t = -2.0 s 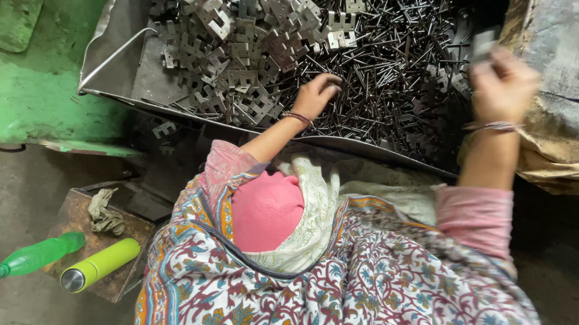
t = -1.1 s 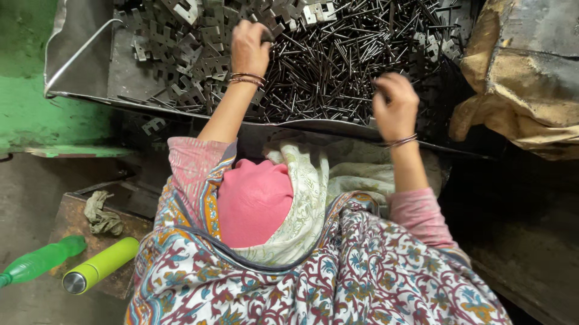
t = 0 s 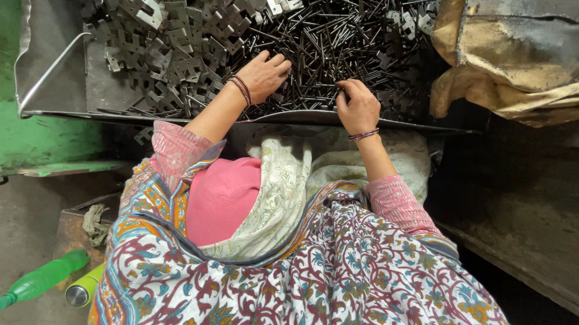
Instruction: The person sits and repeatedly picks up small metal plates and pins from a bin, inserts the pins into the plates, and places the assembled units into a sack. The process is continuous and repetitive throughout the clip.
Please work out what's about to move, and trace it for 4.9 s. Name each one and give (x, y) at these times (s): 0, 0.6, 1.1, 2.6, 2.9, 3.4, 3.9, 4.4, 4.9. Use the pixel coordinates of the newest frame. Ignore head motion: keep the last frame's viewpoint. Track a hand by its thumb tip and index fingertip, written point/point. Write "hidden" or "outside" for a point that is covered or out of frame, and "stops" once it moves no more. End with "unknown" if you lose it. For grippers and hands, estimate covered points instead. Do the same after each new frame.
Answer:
notched metal hinge plate: (277, 92) (268, 45) (316, 49) (297, 84) (298, 80) (305, 83) (302, 85) (299, 84) (291, 86)
notched metal hinge plate: hidden hidden hidden hidden hidden hidden hidden (376, 70) (284, 80)
left hand: (266, 92)/(282, 74) (270, 65)/(264, 38) (309, 52)/(307, 43) (311, 85)/(307, 76) (312, 90)/(312, 78) (308, 87)/(315, 77) (305, 86)/(313, 76) (303, 83)/(311, 71) (301, 71)/(310, 71)
right hand: (342, 92)/(339, 84) (341, 91)/(338, 84) (340, 91)/(337, 83) (322, 73)/(319, 66) (307, 75)/(305, 64) (331, 70)/(330, 60) (384, 101)/(402, 96) (375, 85)/(381, 76) (306, 94)/(302, 83)

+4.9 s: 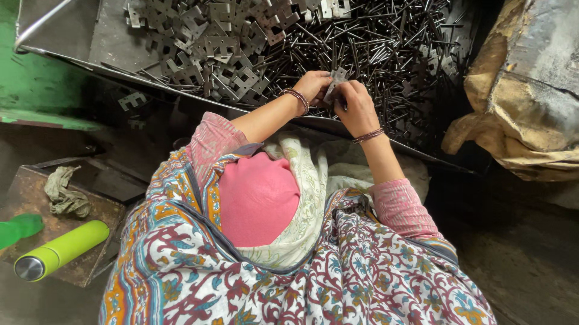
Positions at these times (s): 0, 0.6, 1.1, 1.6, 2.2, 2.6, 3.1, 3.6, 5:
notched metal hinge plate: (327, 90) (336, 84) (373, 71) (460, 61) outside outside outside outside hidden
notched metal hinge plate: (336, 84) (336, 84) (373, 71) (460, 61) outside outside outside outside hidden
notched metal hinge plate: hidden hidden hidden hidden (306, 23) (329, 86) (332, 42) (338, 85) (331, 97)
left hand: (331, 77)/(338, 80) (333, 85)/(339, 77) (334, 76)/(341, 73) (269, 33)/(280, 14) (300, 29)/(305, 20) (321, 87)/(318, 85) (323, 49)/(326, 40) (343, 91)/(347, 87) (336, 92)/(340, 89)
right hand: (337, 102)/(337, 90) (328, 101)/(344, 80) (377, 87)/(380, 68) (563, 53)/(568, 27) (366, 105)/(365, 92) (371, 105)/(371, 92) (373, 104)/(371, 92) (335, 109)/(348, 69) (406, 94)/(416, 87)

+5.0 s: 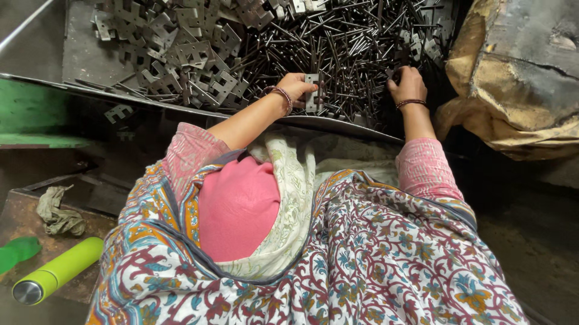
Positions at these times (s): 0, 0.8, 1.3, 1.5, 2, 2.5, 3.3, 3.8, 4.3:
notched metal hinge plate: (312, 92) (309, 89) (306, 84) (306, 81) (307, 79) (303, 80) (300, 77) (307, 72) (311, 70)
notched metal hinge plate: (394, 74) (389, 65) (328, 75) (310, 82) (305, 82) (306, 81) (304, 79) (309, 71) (311, 70)
left hand: (316, 87)/(321, 84) (315, 78)/(317, 79) (310, 80)/(314, 71) (310, 81)/(316, 70) (308, 77)/(314, 69) (307, 72)/(313, 67) (302, 62)/(307, 58) (312, 65)/(315, 59) (314, 61)/(316, 59)
right hand: (390, 82)/(400, 74) (381, 84)/(389, 72) (341, 80)/(341, 70) (319, 85)/(319, 75) (318, 88)/(318, 76) (317, 89)/(320, 75) (308, 92)/(314, 71) (308, 91)/(325, 61) (310, 86)/(322, 58)

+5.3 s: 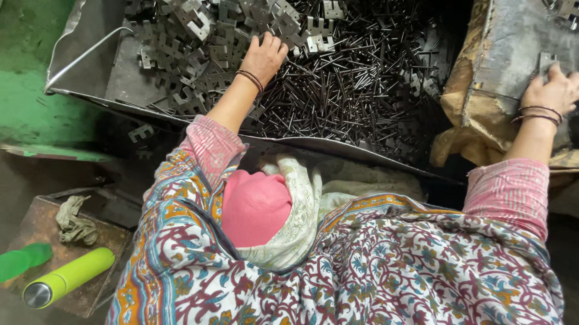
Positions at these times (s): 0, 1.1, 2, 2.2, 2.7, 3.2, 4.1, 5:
notched metal hinge plate: (546, 65) (552, 88) hidden hidden hidden hidden hidden hidden
notched metal hinge plate: (546, 65) (552, 88) hidden hidden hidden hidden hidden hidden
notched metal hinge plate: hidden hidden (313, 114) (310, 113) (310, 118) (308, 118) (312, 115) (306, 104)
notched metal hinge plate: hidden hidden hidden hidden (389, 111) (344, 116) (341, 119) (324, 112)
left hand: (276, 55)/(280, 44) (311, 93)/(307, 92) (321, 116)/(319, 107) (319, 108)/(318, 103) (319, 118)/(320, 100) (318, 113)/(319, 100) (314, 108)/(318, 94) (310, 95)/(319, 93)
right hand: (537, 78)/(554, 65) (369, 124)/(369, 112) (388, 146)/(391, 132) (387, 146)/(389, 131) (396, 114)/(394, 102) (355, 126)/(352, 110) (340, 124)/(346, 114) (308, 107)/(309, 90)

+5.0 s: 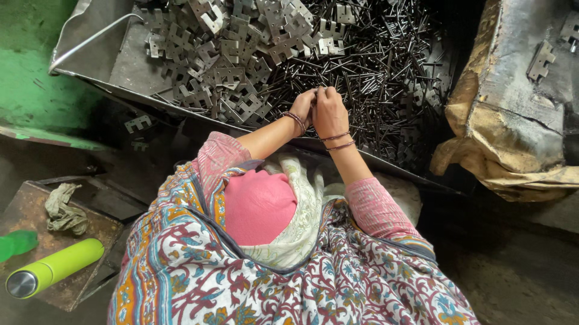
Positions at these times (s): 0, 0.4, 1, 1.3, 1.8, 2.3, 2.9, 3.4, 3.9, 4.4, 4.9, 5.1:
notched metal hinge plate: (315, 101) (324, 105) (327, 103) (367, 91) (548, 84) (557, 85) (576, 87) stops
notched metal hinge plate: (334, 111) (325, 107) (327, 103) (367, 91) (548, 84) (557, 85) (576, 87) stops
notched metal hinge plate: hidden hidden hidden hidden hidden hidden hidden hidden hidden (327, 89) (323, 105) (325, 106)
left hand: (318, 93)/(327, 93) (319, 102)/(327, 89) (326, 104)/(332, 86) (323, 95)/(327, 82) (283, 48)/(290, 31) (324, 75)/(327, 78) (323, 110)/(320, 107) (334, 92)/(337, 92) (320, 106)/(315, 104) (334, 97)/(334, 80) (330, 106)/(330, 87) (332, 107)/(332, 90)
right hand: (317, 105)/(319, 88) (336, 105)/(340, 95) (323, 114)/(334, 95) (366, 103)/(369, 89) (531, 88)/(553, 76) (529, 88)/(554, 58) (384, 132)/(387, 117) (383, 133)/(384, 119) (382, 132)/(384, 118) (380, 132)/(382, 119) (349, 125)/(348, 116) (336, 120)/(339, 116)

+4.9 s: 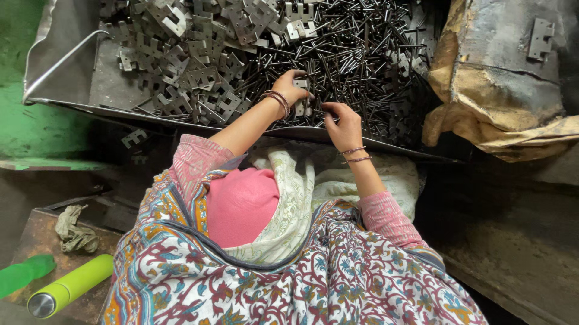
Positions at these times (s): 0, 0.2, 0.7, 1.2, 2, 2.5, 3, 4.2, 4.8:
notched metal hinge plate: (302, 96) (303, 96) (307, 99) (307, 102) (302, 103) (301, 105) (298, 100) (526, 25) (523, 29)
notched metal hinge plate: hidden hidden hidden hidden hidden (315, 91) (295, 99) (526, 25) (523, 29)
left hand: (308, 96)/(306, 76) (311, 96)/(309, 79) (311, 96)/(311, 93) (308, 96)/(309, 95) (305, 95)/(308, 94) (301, 87)/(306, 92) (296, 84)/(304, 87) (275, 69)/(281, 61) (243, 50)/(231, 26)
right hand: (328, 113)/(325, 104) (314, 110)/(316, 105) (313, 107)/(320, 105) (324, 103)/(331, 104) (383, 110)/(393, 110) (333, 99)/(330, 89) (312, 109)/(306, 95) (518, 28)/(527, 15) (396, 81)/(390, 68)

